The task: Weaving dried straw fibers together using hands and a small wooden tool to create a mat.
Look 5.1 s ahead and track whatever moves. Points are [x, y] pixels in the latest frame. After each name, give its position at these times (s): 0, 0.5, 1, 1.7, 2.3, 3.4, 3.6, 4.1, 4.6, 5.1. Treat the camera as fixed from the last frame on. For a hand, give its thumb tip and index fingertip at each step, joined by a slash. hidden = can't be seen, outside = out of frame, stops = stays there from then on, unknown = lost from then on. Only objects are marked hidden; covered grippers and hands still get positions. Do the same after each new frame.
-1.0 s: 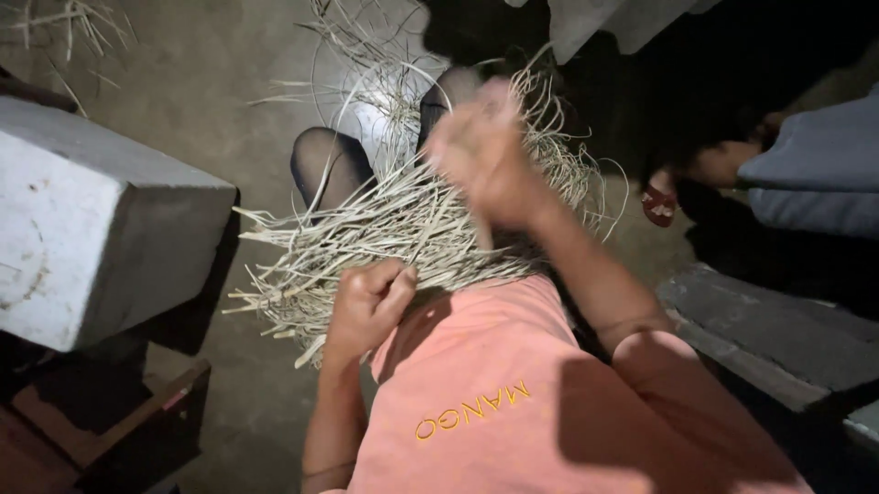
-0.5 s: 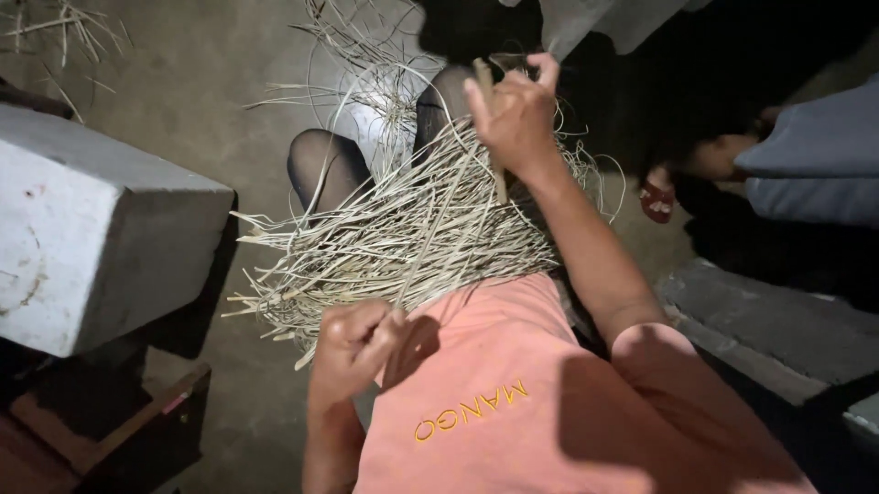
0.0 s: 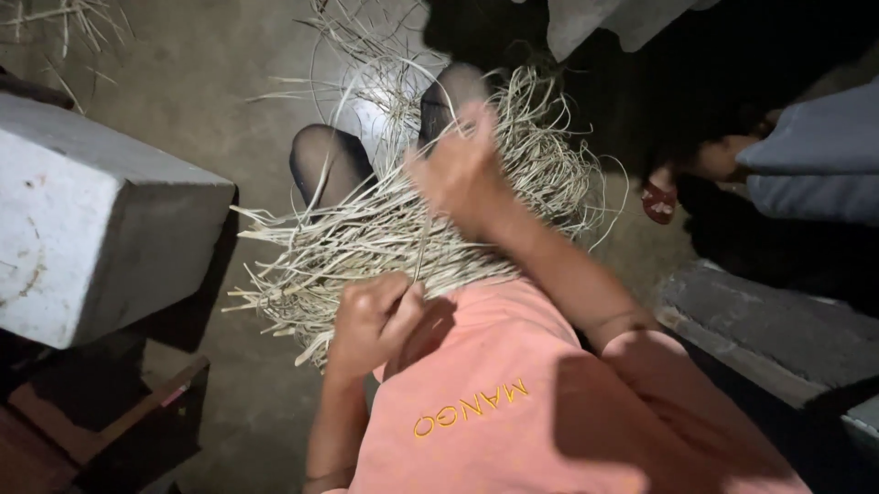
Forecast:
small flat wooden tool: [485, 163] [471, 203] [513, 110] [504, 113] [431, 234] [482, 130] [522, 117] [433, 215] [538, 95] [438, 158]
long dried straw strip: [426, 226] [415, 184] [411, 197] [439, 203] [412, 185] [427, 213] [403, 194] [400, 202] [416, 173] [405, 199]
left hand: [414, 293]/[405, 313] [401, 235]/[404, 257] [384, 305]/[388, 320] [389, 278]/[396, 300] [390, 253]/[397, 269] [372, 294]/[377, 320] [353, 278]/[366, 296] [398, 263]/[405, 282] [373, 249]/[373, 258] [394, 259]/[379, 289]
right hand: [430, 142]/[430, 155] [423, 188]/[449, 200] [496, 63]/[507, 100] [501, 71]/[506, 99] [389, 218]/[403, 233] [471, 84]/[487, 101] [514, 70]/[503, 86] [400, 182]/[413, 211] [516, 76]/[495, 85] [405, 124]/[396, 116]

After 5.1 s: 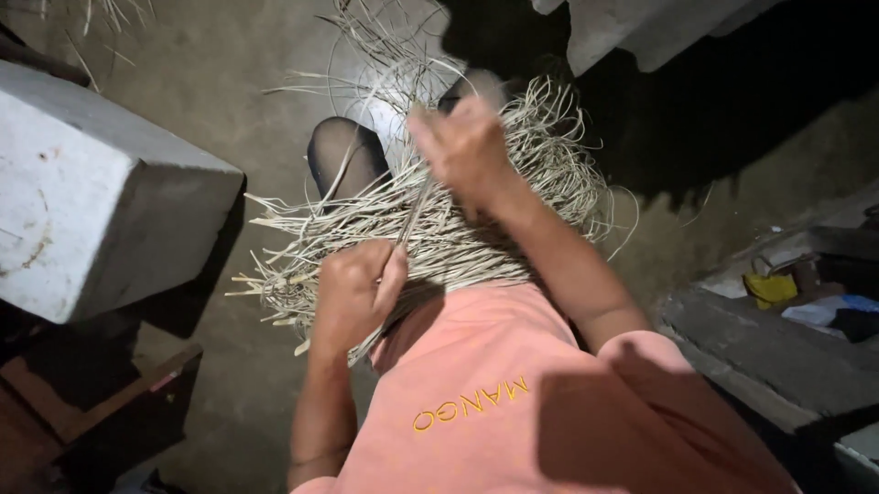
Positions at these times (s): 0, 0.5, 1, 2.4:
small flat wooden tool: [453, 162] [468, 164] [401, 221] [463, 191]
long dried straw strip: [419, 199] [406, 182] [373, 205] [421, 170]
left hand: [405, 255]/[388, 285] [369, 227]/[364, 258] [385, 225]/[374, 251] [412, 225]/[403, 214]
right hand: [424, 126]/[416, 118] [439, 125]/[420, 139] [354, 193]/[363, 195] [404, 143]/[418, 143]

